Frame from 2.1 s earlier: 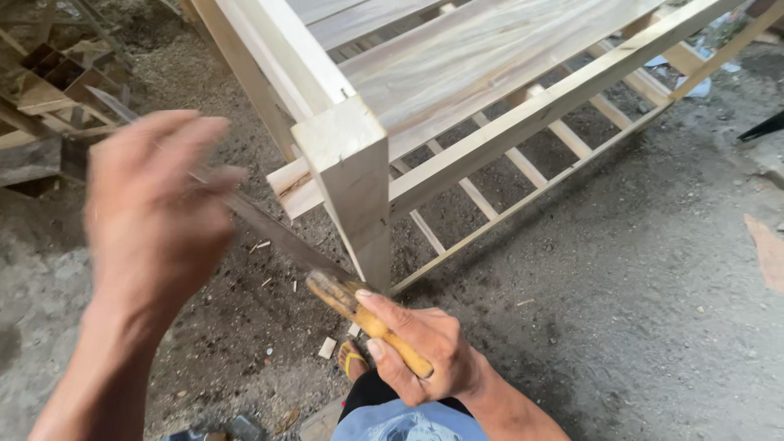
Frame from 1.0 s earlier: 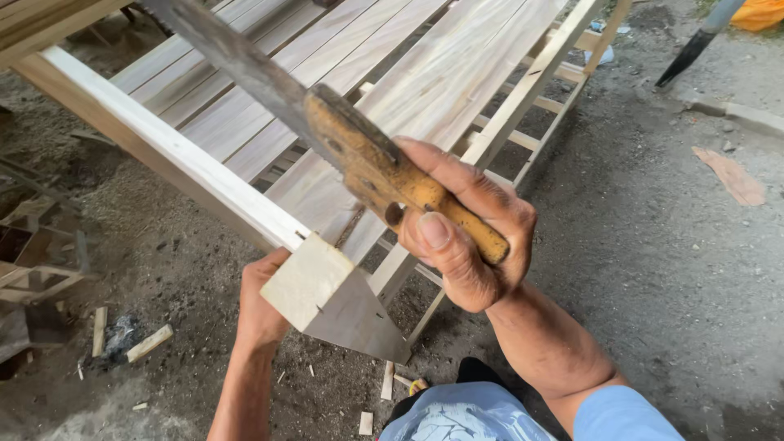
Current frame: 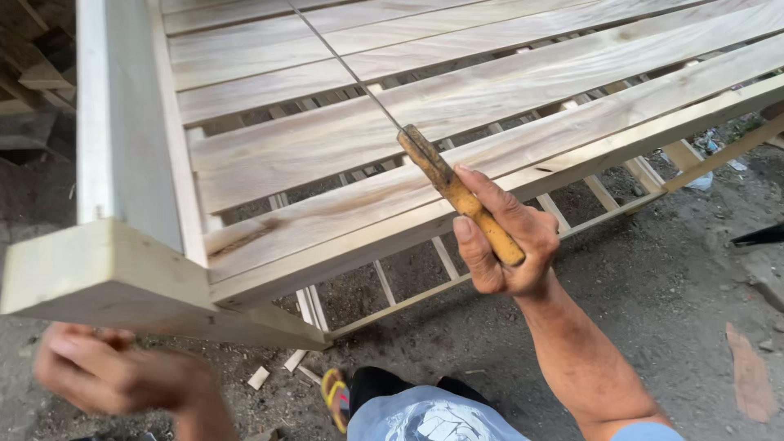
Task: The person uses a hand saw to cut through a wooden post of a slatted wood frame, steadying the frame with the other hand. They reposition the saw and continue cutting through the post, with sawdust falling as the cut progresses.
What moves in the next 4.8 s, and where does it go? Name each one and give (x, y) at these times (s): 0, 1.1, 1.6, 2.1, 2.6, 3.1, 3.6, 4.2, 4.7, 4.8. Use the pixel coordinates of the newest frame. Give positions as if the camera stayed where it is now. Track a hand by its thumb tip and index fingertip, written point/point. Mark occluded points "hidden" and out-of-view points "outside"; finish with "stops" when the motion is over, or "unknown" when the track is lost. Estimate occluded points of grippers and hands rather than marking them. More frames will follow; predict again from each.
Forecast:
hand saw with wooden handle: (414, 141) (521, 38) (438, 116) (402, 125) (477, 118) (608, 90) (645, 33) outside outside outside
narrow plank with dark streak: (490, 159) (491, 161) (502, 153) outside stops
wide pale plank: (466, 104) (466, 104) (466, 104) (435, 108) (429, 133) (604, 72) stops
narrow grayish plank: hidden hidden hidden hidden (391, 102) (468, 83) (537, 62) stops
left hand: (118, 311)/(93, 304) (562, 155)/(545, 143) (404, 188)/(374, 174) (413, 143)/(386, 109) (412, 135)/(382, 128) (480, 83)/(451, 71) (530, 124)/(511, 78) (724, 130)/(727, 81) outside outside
right hand: (466, 215)/(474, 168) (562, 100)/(572, 60) (503, 170)/(497, 125) (458, 185)/(454, 141) (528, 193)/(526, 147) (654, 166)/(665, 121) (672, 115)/(685, 74) outside outside outside

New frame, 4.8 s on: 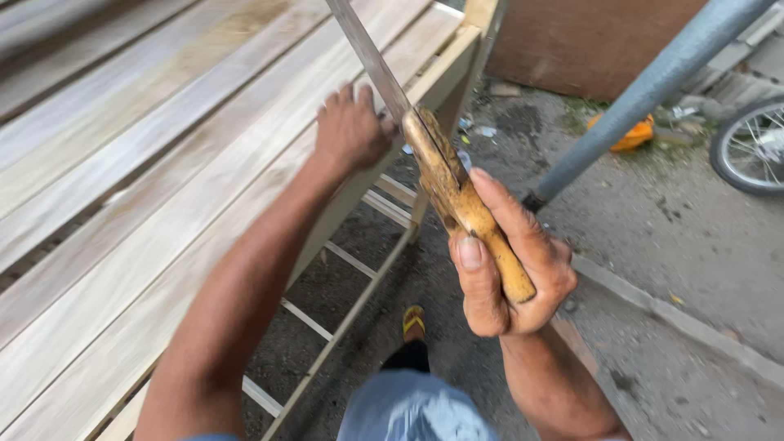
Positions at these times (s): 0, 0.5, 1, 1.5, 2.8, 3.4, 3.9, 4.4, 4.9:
hand saw with wooden handle: (419, 135) outside outside outside outside outside outside outside outside
left hand: (395, 122)/(362, 95) (454, 50)/(436, 32) outside outside outside outside outside outside outside
right hand: (477, 235)/(491, 177) (539, 20)/outside outside outside outside outside outside outside outside

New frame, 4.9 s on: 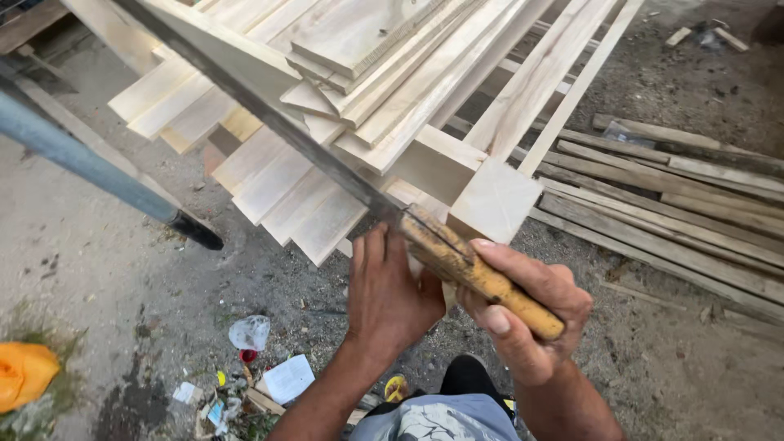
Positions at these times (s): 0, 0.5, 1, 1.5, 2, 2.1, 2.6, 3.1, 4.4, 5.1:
hand saw with wooden handle: (398, 218) (444, 276) (459, 328) (477, 228) (450, 227) (441, 240) (428, 244) (409, 258) (468, 239) (472, 277)
long pale plank with knot: (539, 74) (549, 70) (498, 110) (526, 86) (531, 74) (546, 63) (530, 78) (511, 96) (490, 102) (499, 125)
left hand: (427, 271)/(401, 225) (390, 227)/(387, 241) (379, 239)/(358, 229) (373, 235)/(364, 234) (401, 241)/(381, 236) (403, 237)/(381, 235) (366, 220)/(362, 233) (331, 245)/(337, 247) (312, 226)/(327, 229) (337, 240)/(340, 281)
right hand: (495, 309)/(490, 247) (545, 341)/(529, 282) (566, 386)/(544, 320) (591, 287)/(567, 227) (569, 286)/(536, 228) (557, 300)/(534, 238) (508, 312)/(494, 241) (472, 304)/(465, 248) (553, 298)/(532, 232) (551, 326)/(520, 270)

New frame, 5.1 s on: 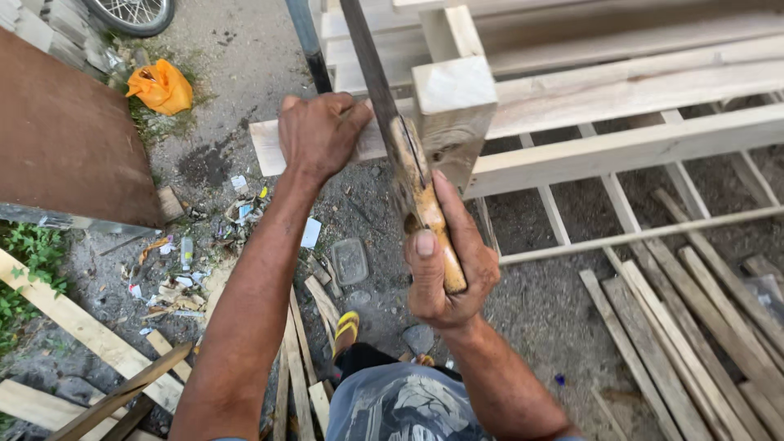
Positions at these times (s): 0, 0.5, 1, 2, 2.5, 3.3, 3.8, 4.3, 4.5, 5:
hand saw with wooden handle: (402, 147) (350, 173) (348, 192) (341, 182) (342, 204) (334, 152) (342, 187) (350, 256) (348, 229) (331, 174)
long pale plank with knot: (564, 98) (547, 100) (549, 107) (533, 112) (414, 128) (550, 98) (556, 99) (540, 106) (414, 125) (411, 125)
left hand: (371, 102)/(353, 136) (333, 110)/(319, 135) (332, 113)/(322, 124) (328, 111)/(316, 128) (329, 117)/(322, 126) (331, 112)/(323, 127) (324, 107)/(319, 122) (323, 107)/(316, 123) (325, 112)/(312, 129) (316, 115)/(308, 125)
right hand: (428, 230)/(444, 179) (367, 247)/(382, 210) (361, 266)/(378, 227) (358, 278)/(373, 243) (360, 280)/(375, 240) (357, 252)/(372, 215) (360, 271)/(375, 235) (361, 323)/(381, 280) (362, 298)/(377, 262) (355, 259)/(369, 224)

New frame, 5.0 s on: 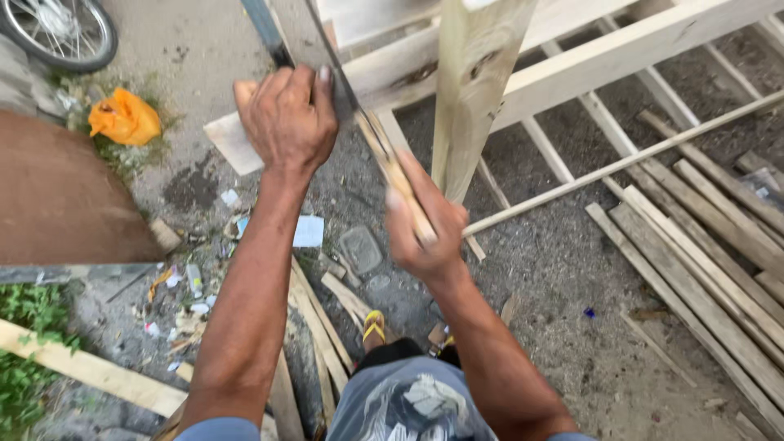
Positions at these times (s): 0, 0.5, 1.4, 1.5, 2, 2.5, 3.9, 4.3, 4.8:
hand saw with wooden handle: (361, 123) (362, 118) (411, 217) (381, 156) (373, 141) (375, 133) (395, 162) stops
long pale plank with knot: (423, 64) (421, 65) (436, 48) (434, 51) (436, 47) (439, 46) outside outside outside
left hand: (324, 72)/(315, 89) (325, 72)/(318, 92) (397, 92)/(421, 32) (394, 95)/(415, 35) (402, 89)/(413, 26) (398, 97)/(414, 22) (417, 106)/(439, 37) (434, 114)/(444, 46) (396, 109)/(427, 63)
right hand: (402, 206)/(411, 166) (410, 220)/(417, 184) (441, 271)/(447, 229) (416, 229)/(423, 188) (409, 216)/(417, 177) (417, 226)/(423, 191) (422, 220)/(427, 185) (413, 215)/(421, 178) (408, 214)/(415, 174)

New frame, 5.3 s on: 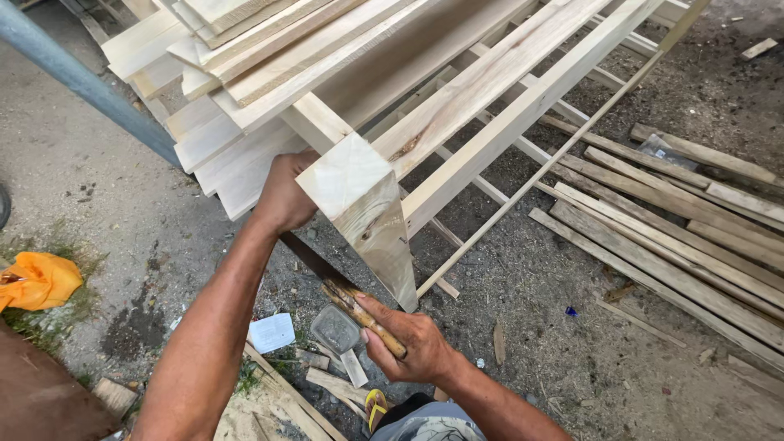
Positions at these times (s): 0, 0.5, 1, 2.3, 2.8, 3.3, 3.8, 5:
hand saw with wooden handle: (331, 284) (336, 276) (323, 284) (310, 274) (322, 296) (377, 282) (350, 317) (356, 268)
long pale plank with knot: (490, 83) (488, 72) (510, 58) (515, 65) (551, 60) (551, 63) (520, 69) (520, 69)
long plain plank: (423, 61) (423, 61) (423, 61) (423, 61) (423, 61) (423, 61) (445, 49) (473, 57)
left hand: (347, 181)/(349, 167) (374, 174)/(369, 155) (364, 170)/(355, 157) (359, 171)/(359, 151) (330, 201)/(320, 174) (323, 201)/(318, 187) (292, 195)/(262, 144) (367, 269)/(333, 237)
right hand: (368, 335)/(362, 292) (368, 311)/(361, 276) (374, 325)/(361, 289) (364, 293)/(345, 269) (374, 314)/(357, 293) (414, 289)/(402, 267) (391, 319)/(381, 303) (401, 270)/(395, 261)

